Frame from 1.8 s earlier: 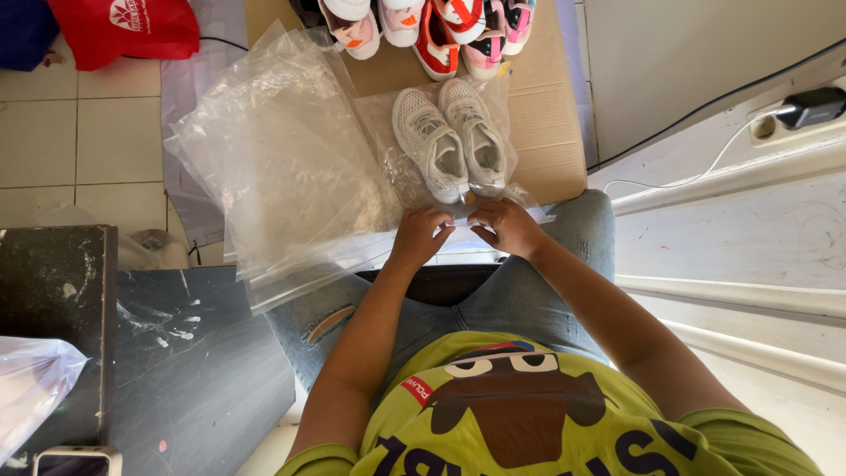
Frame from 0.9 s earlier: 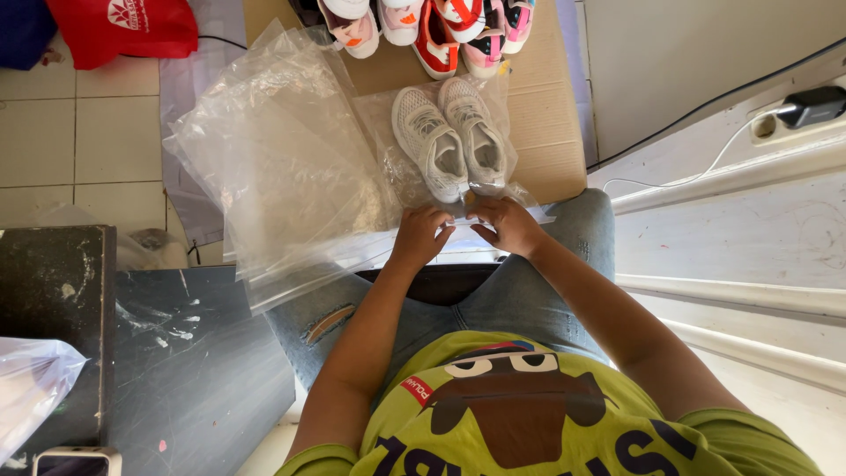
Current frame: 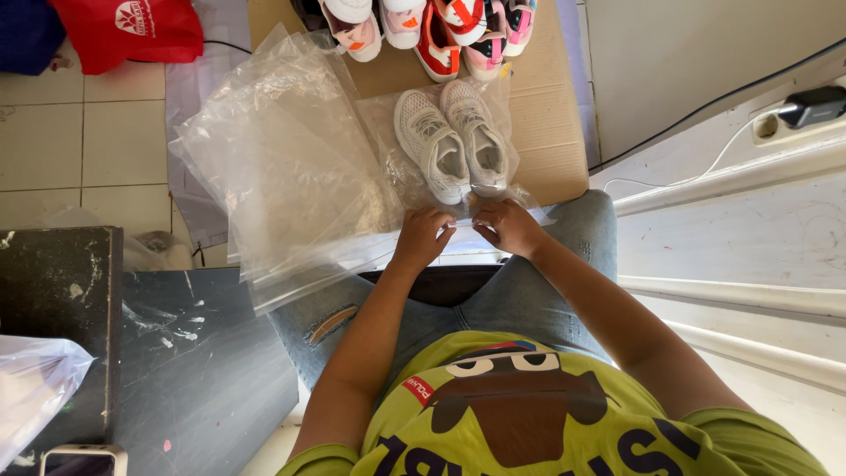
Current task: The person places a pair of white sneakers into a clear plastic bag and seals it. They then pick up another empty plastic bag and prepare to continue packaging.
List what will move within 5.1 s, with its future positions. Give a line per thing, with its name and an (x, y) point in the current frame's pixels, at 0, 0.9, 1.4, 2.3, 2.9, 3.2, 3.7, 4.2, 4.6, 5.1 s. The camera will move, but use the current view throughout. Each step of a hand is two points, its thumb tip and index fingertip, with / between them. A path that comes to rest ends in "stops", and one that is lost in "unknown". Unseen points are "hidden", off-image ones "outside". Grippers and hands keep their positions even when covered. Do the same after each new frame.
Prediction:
empty clear plastic bag: (287, 168) (287, 168) (287, 168) (287, 168) (287, 168) (287, 168) (287, 168) (287, 168) (287, 168) (289, 145)
left hand: (453, 230)/(454, 225) (453, 230)/(453, 224) (454, 231)/(454, 224) (457, 229)/(452, 223) (451, 228)/(446, 225) (428, 236)/(423, 235) (413, 228)/(408, 231) (374, 214)/(362, 210) (245, 184)/(199, 222) (269, 199)/(219, 210)
right hand: (474, 227)/(474, 226) (474, 226)/(474, 225) (474, 226)/(474, 225) (474, 225)/(475, 222) (475, 221)/(479, 222) (479, 221)/(481, 220) (491, 218)/(496, 219) (516, 207)/(543, 216) (490, 179)/(498, 159) (453, 180)/(481, 149)

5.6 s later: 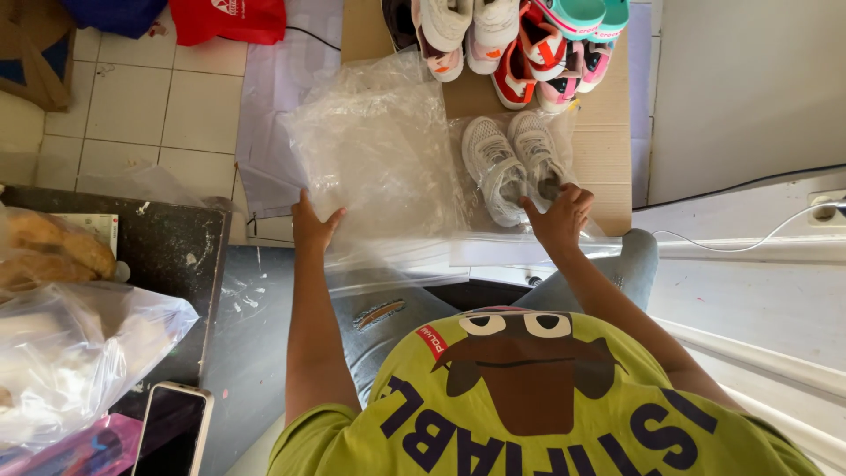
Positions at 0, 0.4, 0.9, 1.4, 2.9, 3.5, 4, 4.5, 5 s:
clear plastic bag with white sneakers: (513, 172) (514, 174) (515, 172) (517, 172) (515, 172) (503, 164) (388, 128) (386, 144) (390, 145)
empty clear plastic bag: (370, 161) (365, 162) (340, 153) (323, 168) (372, 172) (337, 173) (309, 203) (313, 241) (430, 135)
left hand: (345, 210)/(304, 190) (324, 200)/(313, 201) (300, 188)/(297, 195) (269, 203)/(271, 199) (306, 205)/(311, 197) (281, 235)/(293, 207) (277, 247)/(290, 235) (289, 281)/(269, 270) (360, 191)/(404, 154)
right hand: (522, 199)/(560, 191) (524, 199)/(572, 179) (507, 231)/(522, 198) (519, 221)/(529, 206) (527, 222)/(532, 207) (526, 207)/(530, 193) (405, 172)/(406, 157) (389, 238)/(387, 181) (531, 247)/(525, 179)

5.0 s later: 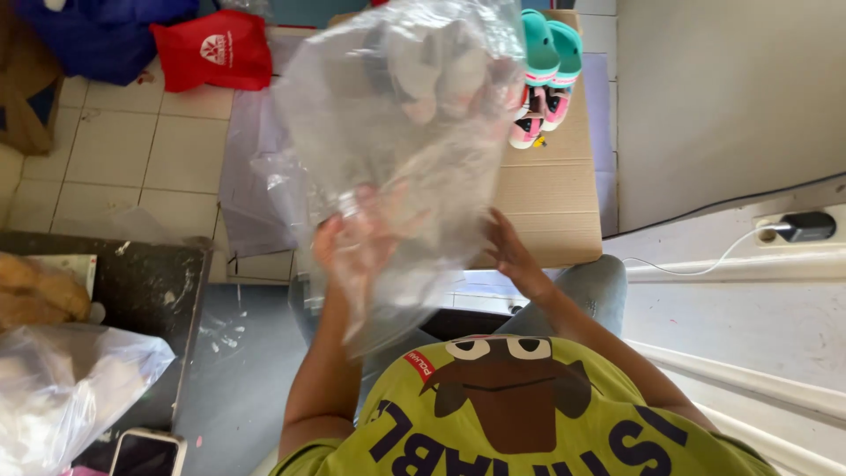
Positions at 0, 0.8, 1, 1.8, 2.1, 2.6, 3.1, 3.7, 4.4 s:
empty clear plastic bag: (399, 165) (489, 220) (497, 214) (513, 199) (517, 197) (511, 198) (514, 199) (516, 202) (524, 224)
left hand: (334, 216)/(374, 181) (448, 239)/(412, 204) (478, 277)/(461, 229) (470, 281)/(469, 280) (479, 256)/(475, 266) (477, 283)/(474, 279) (478, 279)/(471, 274) (476, 270)/(471, 269) (471, 269)/(476, 268)
right hand: (500, 268)/(493, 206) (558, 251)/(568, 240) (566, 251)/(574, 245) (617, 224)/(592, 237) (561, 250)/(597, 231) (481, 286)/(481, 264) (483, 280)/(486, 265) (497, 273)/(497, 273) (499, 281)/(510, 260)

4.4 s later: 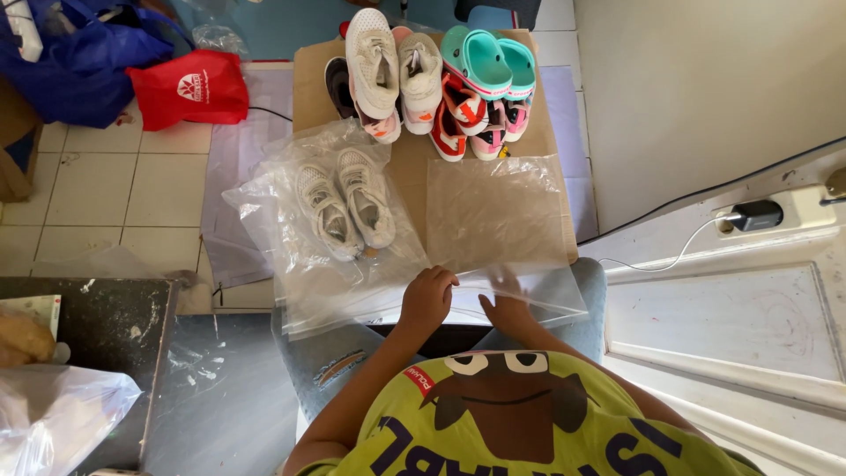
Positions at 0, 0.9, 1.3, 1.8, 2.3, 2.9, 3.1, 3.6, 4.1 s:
empty clear plastic bag: (498, 238) (492, 232) (492, 236) (481, 238) (502, 231) (474, 217) (468, 220) (472, 209) (460, 200)
left hand: (449, 286)/(454, 285) (421, 280)/(421, 253) (419, 289)/(436, 282) (467, 318)/(473, 315) (445, 280)/(444, 263) (435, 293)/(446, 282) (412, 298)/(419, 267) (439, 287)/(458, 241) (453, 238)/(448, 214)
right hand: (479, 296)/(489, 274) (508, 267)/(547, 243) (505, 269)/(539, 246) (512, 249)/(554, 227) (519, 247)/(553, 231) (514, 253)/(505, 239) (476, 277)/(490, 233) (467, 268)/(467, 231) (466, 254)/(475, 233)

